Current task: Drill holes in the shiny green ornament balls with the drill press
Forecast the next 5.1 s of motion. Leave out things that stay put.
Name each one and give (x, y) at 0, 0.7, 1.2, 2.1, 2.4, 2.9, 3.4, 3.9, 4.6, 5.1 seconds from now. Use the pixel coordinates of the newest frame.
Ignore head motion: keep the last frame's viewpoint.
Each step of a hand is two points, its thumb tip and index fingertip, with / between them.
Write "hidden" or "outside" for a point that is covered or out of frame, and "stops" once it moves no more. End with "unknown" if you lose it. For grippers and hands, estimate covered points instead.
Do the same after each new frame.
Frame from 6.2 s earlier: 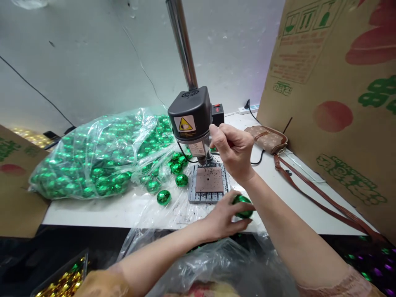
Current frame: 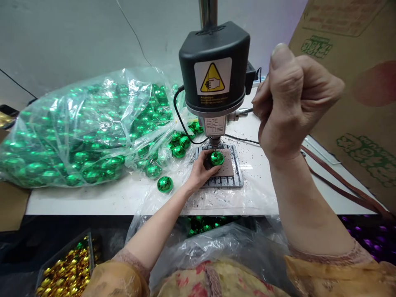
drill press feed lever: (251, 110) (248, 119) (247, 124) (245, 114) (247, 113) (250, 110) (251, 110) (253, 110) (256, 110) (256, 110)
shiny green ornament ball: (165, 184) (165, 184) (165, 184) (163, 188) (168, 174) (201, 163) (200, 171) (204, 156) (212, 155) (214, 155)
left hand: (222, 166)/(214, 152) (221, 166)/(214, 152) (221, 166)/(214, 152) (171, 193)/(170, 183) (175, 178)/(173, 167) (193, 156)/(200, 156) (203, 172)/(197, 164) (202, 152)/(198, 149) (214, 154)/(209, 147) (217, 158)/(210, 150)
right hand: (279, 50)/(259, 106) (263, 117)/(256, 148) (256, 136)/(258, 158) (285, 51)/(254, 103) (280, 55)/(252, 101) (281, 54)/(256, 105) (283, 58)/(257, 109) (283, 56)/(260, 112) (286, 57)/(257, 110) (284, 56)/(260, 111)

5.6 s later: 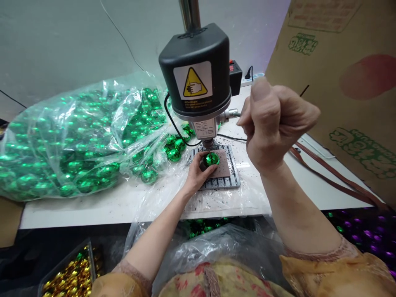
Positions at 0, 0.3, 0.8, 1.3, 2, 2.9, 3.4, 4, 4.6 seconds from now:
drill press feed lever: (240, 116) (237, 120) (235, 123) (237, 126) (232, 116) (240, 113) (239, 110) (237, 118) (235, 121)
shiny green ornament ball: (174, 154) (174, 154) (174, 154) (174, 154) (174, 154) (206, 159) (212, 158) stops
left hand: (217, 165)/(210, 153) (217, 164)/(210, 153) (217, 164)/(211, 153) (217, 165)/(210, 153) (198, 220)/(196, 208) (206, 159)/(203, 150) (216, 163)/(211, 150) stops
right hand: (257, 81)/(244, 127) (256, 105)/(246, 141) (250, 124)/(248, 151) (241, 136)/(251, 157) (257, 55)/(241, 110) (258, 51)/(244, 111) (253, 50)/(241, 107) (255, 103)/(244, 139) (251, 120)/(251, 149)

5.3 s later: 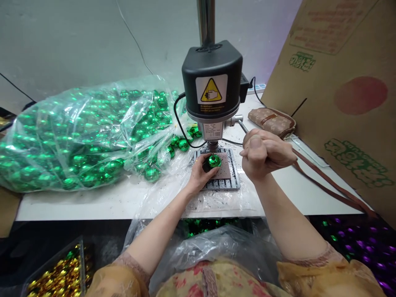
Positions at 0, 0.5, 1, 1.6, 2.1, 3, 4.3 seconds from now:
drill press feed lever: (244, 128) (245, 117) (241, 119) (240, 119) (240, 119) (240, 121) (241, 117)
shiny green ornament ball: (214, 162) (207, 166) (186, 172) (178, 174) (174, 175) (173, 174) (204, 160)
left hand: (218, 167)/(212, 155) (214, 168)/(204, 158) (201, 171)/(188, 164) (196, 172)/(182, 165) (194, 173)/(173, 168) (196, 169)/(177, 164) (207, 161)/(202, 155)
right hand: (250, 140)/(251, 159) (264, 54)/(248, 101) (267, 62)/(248, 103) (267, 62)/(247, 106) (270, 63)/(247, 105) (271, 62)/(247, 107) (269, 73)/(249, 112)

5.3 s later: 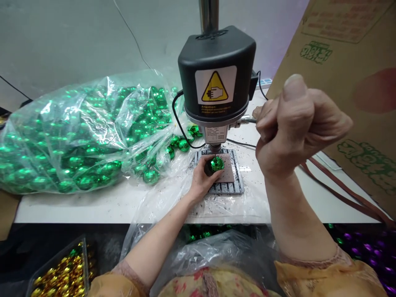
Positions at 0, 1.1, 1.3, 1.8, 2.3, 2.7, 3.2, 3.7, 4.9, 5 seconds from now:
drill press feed lever: (254, 120) (249, 135) (249, 135) (252, 116) (251, 115) (250, 118) (250, 118) (248, 116) (257, 112) (256, 112)
shiny green ornament ball: (217, 164) (217, 164) (217, 164) (216, 165) (200, 173) (204, 230) hidden hidden hidden hidden
shiny green ornament ball: (184, 145) (184, 145) (184, 145) (184, 145) (184, 145) (184, 145) (184, 145) (183, 146) (213, 162) (214, 163)
left hand: (222, 170)/(215, 158) (222, 169)/(215, 158) (222, 169)/(215, 157) (222, 170)/(213, 158) (208, 177)/(196, 169) (213, 237)/(210, 218) (170, 181)/(178, 176) (185, 155)/(188, 143) (216, 165)/(210, 153) (217, 165)/(211, 153)
right hand: (282, 85)/(263, 130) (247, 162)/(252, 174) (243, 165)/(249, 176) (284, 39)/(263, 100) (286, 33)/(261, 95) (288, 35)/(258, 91) (288, 37)/(263, 87) (284, 45)/(256, 94) (302, 14)/(261, 92) (291, 26)/(261, 91)

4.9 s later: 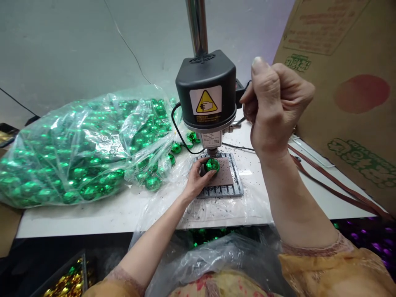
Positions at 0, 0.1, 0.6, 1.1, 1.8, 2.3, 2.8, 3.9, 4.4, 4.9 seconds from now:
drill press feed lever: (243, 120) (242, 120) (242, 120) (240, 130) (240, 133) (239, 130) (237, 126) (239, 125) (243, 123) (242, 124)
shiny green ornament ball: (212, 166) (212, 166) (215, 167) (215, 168) (214, 167) (214, 167) (205, 244) (205, 235) (205, 235) hidden
shiny green ornament ball: (176, 148) (176, 148) (176, 148) (176, 148) (176, 148) (176, 148) (176, 148) (194, 167) (211, 166) (215, 167)
left hand: (215, 169)/(209, 158) (216, 169)/(210, 158) (220, 172)/(213, 161) (220, 172)/(214, 161) (220, 173)/(214, 161) (220, 172)/(213, 161) (219, 236)/(209, 219) (193, 166)/(194, 157) (214, 171)/(210, 158) (220, 174)/(214, 160)
right hand: (262, 52)/(244, 103) (258, 57)/(244, 103) (255, 62)/(244, 108) (260, 120)/(248, 148) (256, 138)/(257, 161) unknown

